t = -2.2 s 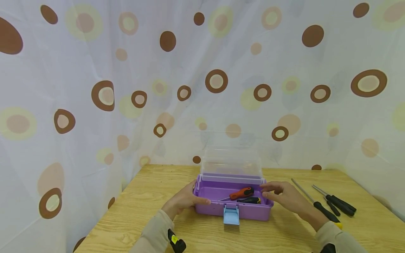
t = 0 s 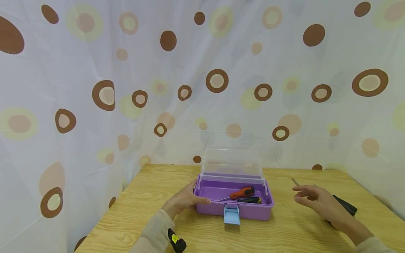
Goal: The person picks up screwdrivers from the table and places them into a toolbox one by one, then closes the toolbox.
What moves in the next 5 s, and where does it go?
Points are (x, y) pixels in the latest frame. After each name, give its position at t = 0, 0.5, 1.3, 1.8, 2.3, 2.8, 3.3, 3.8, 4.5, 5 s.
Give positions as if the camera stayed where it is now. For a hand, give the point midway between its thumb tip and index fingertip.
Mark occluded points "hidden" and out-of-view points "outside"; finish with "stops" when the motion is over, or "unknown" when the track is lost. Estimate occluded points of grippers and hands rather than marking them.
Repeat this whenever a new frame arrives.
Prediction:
long screwdriver with black and yellow handle: (319, 206) (319, 206) (319, 206) (319, 206) (319, 207) (320, 206) (320, 201) (321, 197) (321, 194) (321, 191)
right hand: (294, 191) (301, 192) (317, 195) (321, 205) (321, 211) (323, 209) (324, 201) (327, 196) (333, 190) (331, 189)

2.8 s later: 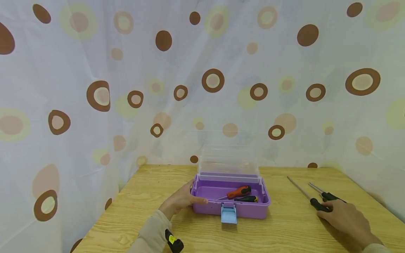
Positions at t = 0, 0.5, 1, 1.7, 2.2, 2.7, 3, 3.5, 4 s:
long screwdriver with black and yellow handle: (315, 204) (316, 199) (316, 195) (316, 191) (316, 189) (316, 185) (313, 184) (312, 182) (307, 181)
right hand: (318, 207) (319, 199) (322, 194) (328, 188) (326, 186) (329, 183) (327, 183) (326, 182) (322, 182)

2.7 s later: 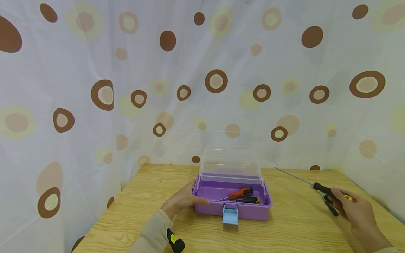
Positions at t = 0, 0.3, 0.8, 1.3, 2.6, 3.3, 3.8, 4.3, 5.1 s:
long screwdriver with black and yellow handle: (318, 188) (316, 186) (315, 185) (310, 184) (287, 185) (269, 187) (255, 189) (248, 193) (243, 194)
right hand: (331, 186) (330, 185) (329, 184) (325, 184) (301, 182) (283, 182) (268, 181) (257, 185) (257, 183)

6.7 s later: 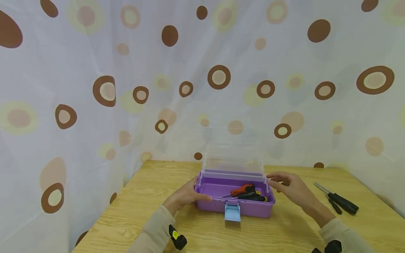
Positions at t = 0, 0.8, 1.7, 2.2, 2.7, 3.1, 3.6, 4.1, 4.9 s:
small thin black screwdriver: (334, 204) (334, 204) (334, 204) (334, 204) (335, 203) (335, 202) (333, 203) (335, 201) (339, 197)
right hand: (270, 176) (291, 176) (313, 180) (327, 184) (329, 195) (331, 200) (331, 203) (333, 201) (336, 192)

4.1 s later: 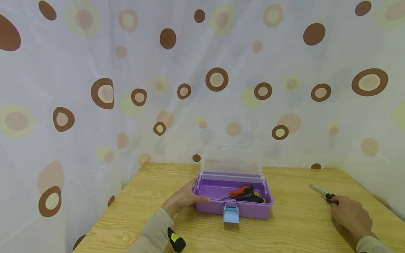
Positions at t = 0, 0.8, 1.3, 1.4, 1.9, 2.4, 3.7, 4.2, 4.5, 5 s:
small thin black screwdriver: (332, 201) (336, 197) (336, 195) (335, 194) (325, 189) (309, 183) (265, 169) (252, 167) (247, 167) (248, 176)
right hand: (331, 202) (333, 193) (333, 189) (332, 189) (326, 183) (312, 179) (269, 167) (257, 164) (252, 164) (249, 166)

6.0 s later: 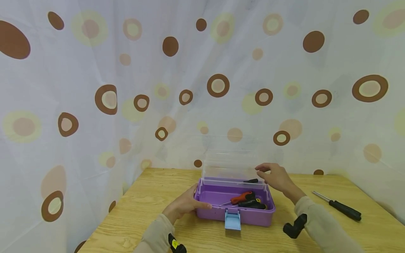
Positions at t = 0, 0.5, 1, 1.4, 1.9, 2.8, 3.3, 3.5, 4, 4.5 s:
right hand: (259, 170) (265, 166) (274, 165) (284, 167) (296, 171) (327, 185) (337, 193) (342, 197) (341, 203) (340, 207)

